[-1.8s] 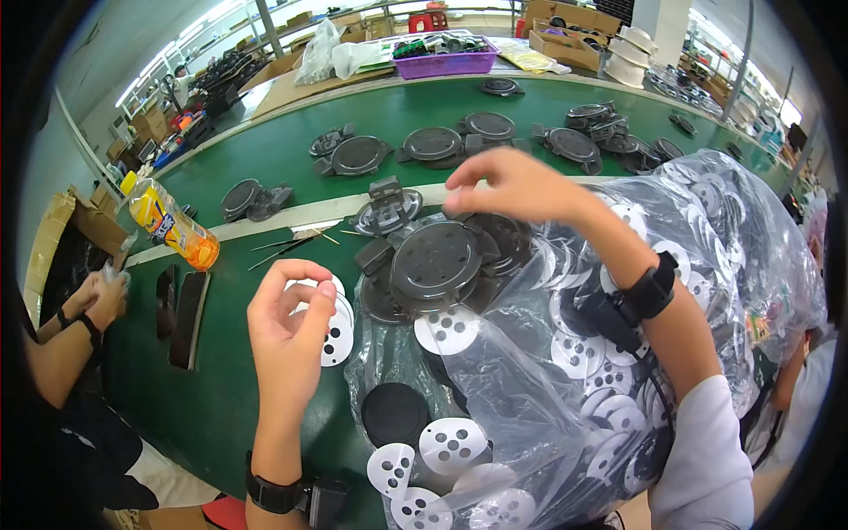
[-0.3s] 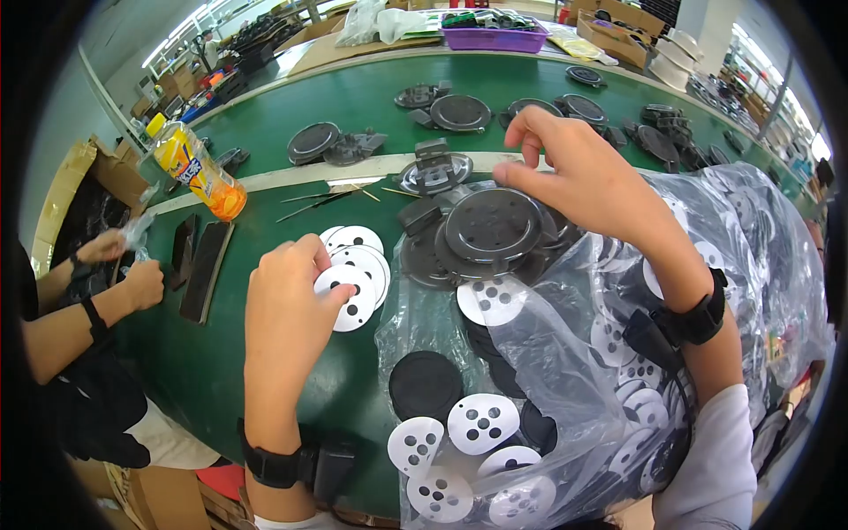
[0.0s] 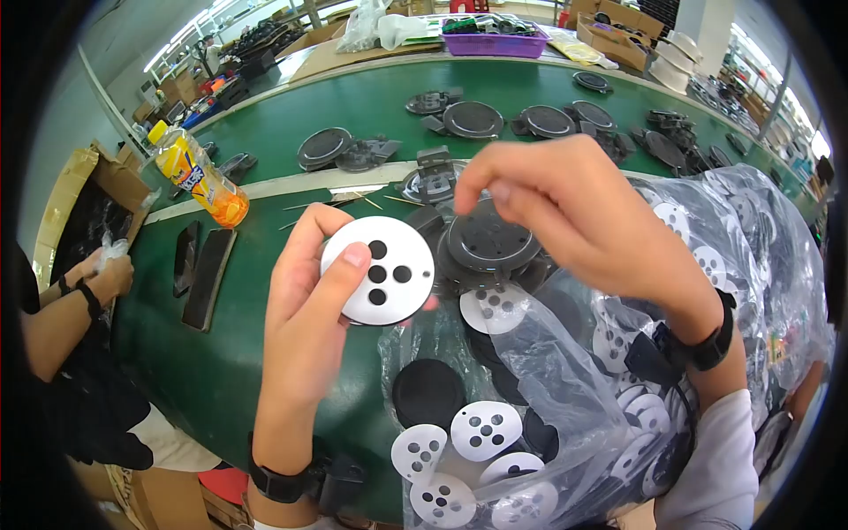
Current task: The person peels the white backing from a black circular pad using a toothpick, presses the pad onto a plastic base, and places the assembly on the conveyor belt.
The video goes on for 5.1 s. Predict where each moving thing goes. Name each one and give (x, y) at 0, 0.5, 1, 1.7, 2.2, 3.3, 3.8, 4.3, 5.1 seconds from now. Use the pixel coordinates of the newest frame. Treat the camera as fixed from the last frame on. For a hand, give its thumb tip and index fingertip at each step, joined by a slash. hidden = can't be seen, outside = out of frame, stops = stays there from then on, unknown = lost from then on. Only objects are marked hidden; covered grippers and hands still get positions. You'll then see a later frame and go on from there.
wooden toothpick: hidden (448, 269) (446, 271) (445, 268) (461, 275) hidden hidden (488, 240) (538, 149)
black circular pad: (378, 272) (366, 288) (353, 285) (365, 290) (378, 297) (305, 230) (370, 227) (445, 276) (484, 166)
white round backing paper with holes: (378, 272) (368, 288) (355, 286) (366, 293) (380, 300) (421, 392) (426, 427) stops
left hand: (367, 236)/(367, 243) (401, 270)/(372, 245) (369, 265)/(357, 246) (388, 283)/(360, 255) (402, 295)/(360, 272) (255, 222)/(270, 231) (309, 221)/(327, 228) (374, 249)/(385, 238) (492, 300)/(453, 264)
right hand: (509, 197)/(492, 197) (479, 259)/(465, 251) (478, 264)/(459, 262) (473, 257)/(452, 257) (441, 300)/(465, 256) (476, 384)/(448, 372) (479, 235)/(458, 268) (475, 330)/(428, 266) (507, 208)/(469, 172)

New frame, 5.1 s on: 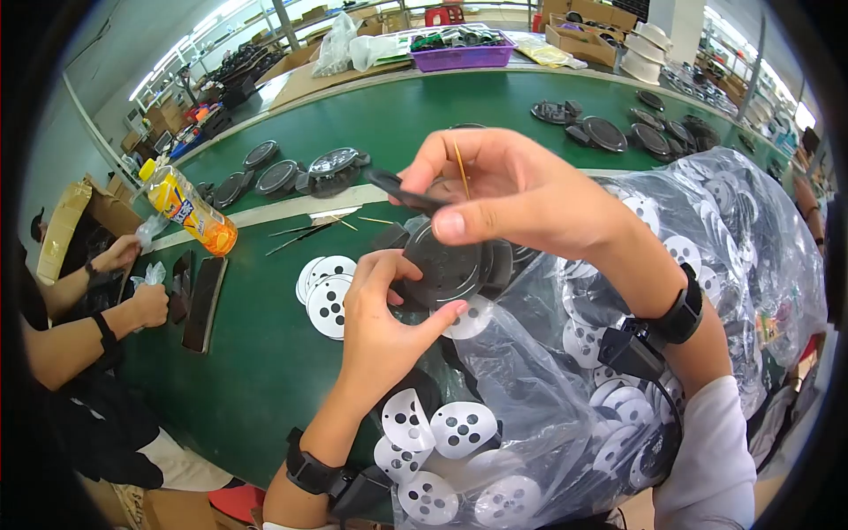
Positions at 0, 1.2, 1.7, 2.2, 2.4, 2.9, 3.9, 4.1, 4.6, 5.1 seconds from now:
wooden toothpick: (461, 170) (418, 272) (405, 284) hidden hidden hidden (460, 239) (446, 240) (445, 249) (444, 258)
black circular pad: (408, 193) (348, 277) (338, 285) (345, 288) (353, 295) (365, 304) (403, 329) (411, 342) (372, 315) (383, 305)
smoky translucent plastic base: (441, 262) (312, 328) (311, 331) (326, 328) (319, 325) (320, 325) (347, 323) (344, 328) (344, 318) (326, 312)
left hand: (457, 308)/(418, 277) (256, 280)/(322, 220) (251, 288)/(313, 223) (264, 282)/(322, 221) (264, 276)/(329, 214) (252, 283)/(319, 213) (309, 288)/(389, 222) (324, 308)/(385, 226) (292, 266)/(367, 215) (270, 262)/(333, 208)
right hand: (432, 227)/(406, 197) (382, 333)/(351, 271) (375, 334)/(349, 283) (380, 332)/(356, 290) (386, 353)/(355, 294) (399, 360)/(353, 299) (407, 294)/(389, 305) (408, 291)/(387, 311) (390, 384)/(370, 290) (399, 392)/(389, 271)

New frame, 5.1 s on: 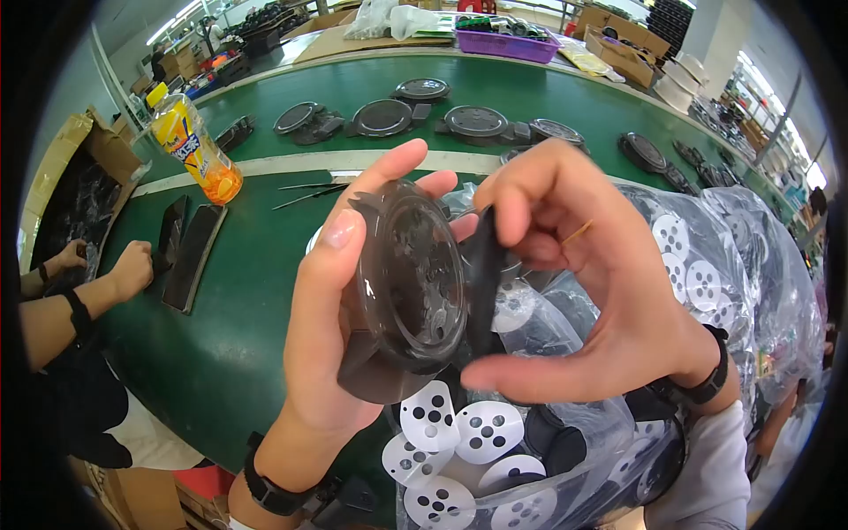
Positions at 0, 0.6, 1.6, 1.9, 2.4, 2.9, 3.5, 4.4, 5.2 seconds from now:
wooden toothpick: (576, 233) (596, 248) (595, 311) (586, 323) hidden hidden (584, 194) hidden hidden
black circular pad: (482, 281) (460, 243) (459, 264) (460, 275) (458, 295) (460, 303) (471, 263) (533, 56) (543, 71)
smoky translucent plastic base: (412, 282) hidden (425, 298) (427, 297) (436, 298) (448, 296) (472, 257) (534, 57) (543, 72)
right hand: (477, 395)/(508, 237) (495, 301)/(459, 243) (482, 327)/(468, 274) (468, 349)/(467, 279) (489, 295)/(467, 263) (493, 269)/(493, 184) (504, 230)/(525, 242) (584, 101)/(574, 112) (506, 234)/(515, 199)

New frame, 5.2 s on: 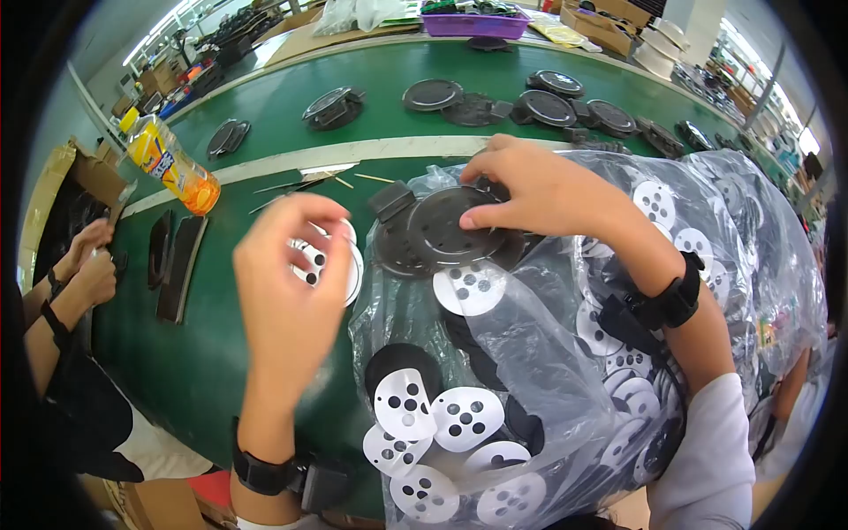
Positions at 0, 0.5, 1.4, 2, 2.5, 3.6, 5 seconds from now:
wooden toothpick: hidden (476, 148) (409, 227) (406, 232) (408, 245) (437, 236) hidden
black circular pad: (325, 269) (315, 264) (339, 270) (345, 276) (351, 282) (363, 284) (312, 246)
white round backing paper with holes: (325, 269) (315, 263) (343, 272) (350, 281) (356, 285) (367, 287) (448, 405)
left hand: (342, 230)/(340, 216) (297, 263)/(290, 237) (360, 254)/(360, 214) (354, 286)/(347, 228) (367, 290)/(356, 214) (386, 280)/(373, 213) (237, 200)/(322, 152)
right hand: (469, 215)/(478, 178) (458, 184)/(466, 163) (440, 219)/(434, 220) (440, 231)/(435, 238) (443, 244)/(441, 228) (430, 263)/(433, 225) (445, 415)/(429, 388)

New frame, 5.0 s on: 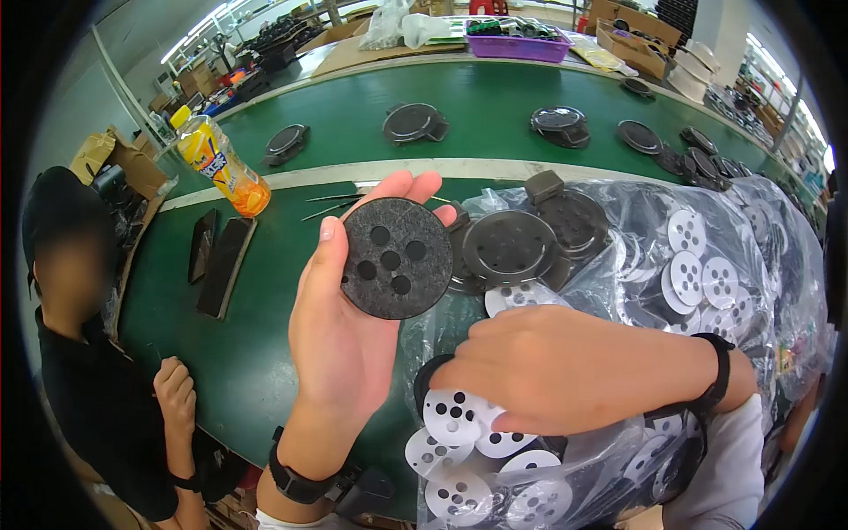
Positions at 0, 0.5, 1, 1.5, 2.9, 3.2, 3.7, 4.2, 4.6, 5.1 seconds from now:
black circular pad: (394, 258) (436, 271) (464, 235) (477, 238) (521, 189) (514, 218) (535, 157) (490, 283) (457, 279) (452, 284)
white round backing paper with holes: (493, 412) (504, 393) stops
smoky translucent plastic base: (510, 246) (510, 246) (510, 246) (510, 246) (472, 239) (447, 287) (427, 281) (439, 314) (441, 331) (444, 327)
left hand: (326, 210)/(401, 172) (369, 216)/(440, 181) (370, 211)/(411, 233) (424, 237)/(437, 241) (436, 257)/(408, 229) (397, 230)/(400, 208) (390, 258)/(416, 198) (346, 222)/(423, 231) (317, 232)/(429, 238) (320, 234)/(422, 233)
right hand: (496, 419)/(486, 393) (511, 202)/(511, 220) (525, 235)/(529, 212) (504, 290)/(471, 183) (546, 158)/(496, 171) (547, 177)/(474, 196) (558, 128)/(502, 145) (510, 269)/(455, 271) (478, 316)/(451, 286) (473, 324)/(452, 289)

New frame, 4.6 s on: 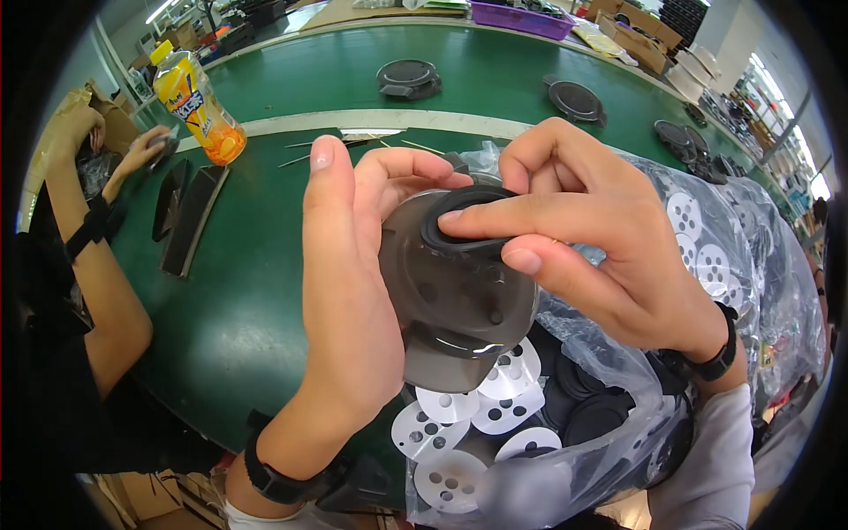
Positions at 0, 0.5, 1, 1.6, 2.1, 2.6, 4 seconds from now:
wooden toothpick: hidden hidden (529, 276) (523, 279) (575, 194) (612, 118) hidden
black circular pad: (473, 223) (463, 231) (470, 253) (473, 258) (485, 252) (485, 172) (500, 31)
smoky translucent plastic base: (457, 282) (456, 280) (455, 272) (461, 270) (485, 251) (488, 166) (498, 32)
left hand: (313, 143)/(445, 171) (315, 149)/(435, 166) (308, 149)/(436, 158) (317, 153)/(447, 156) (469, 260)/(460, 136) (512, 215)/(477, 149) (396, 170)/(406, 167)
right hand: (512, 261)/(475, 225) (497, 274)/(471, 232) (497, 298)/(469, 242) (496, 323)/(473, 241) (540, 218)/(511, 185) (557, 133)/(541, 144) (549, 122)/(544, 123)

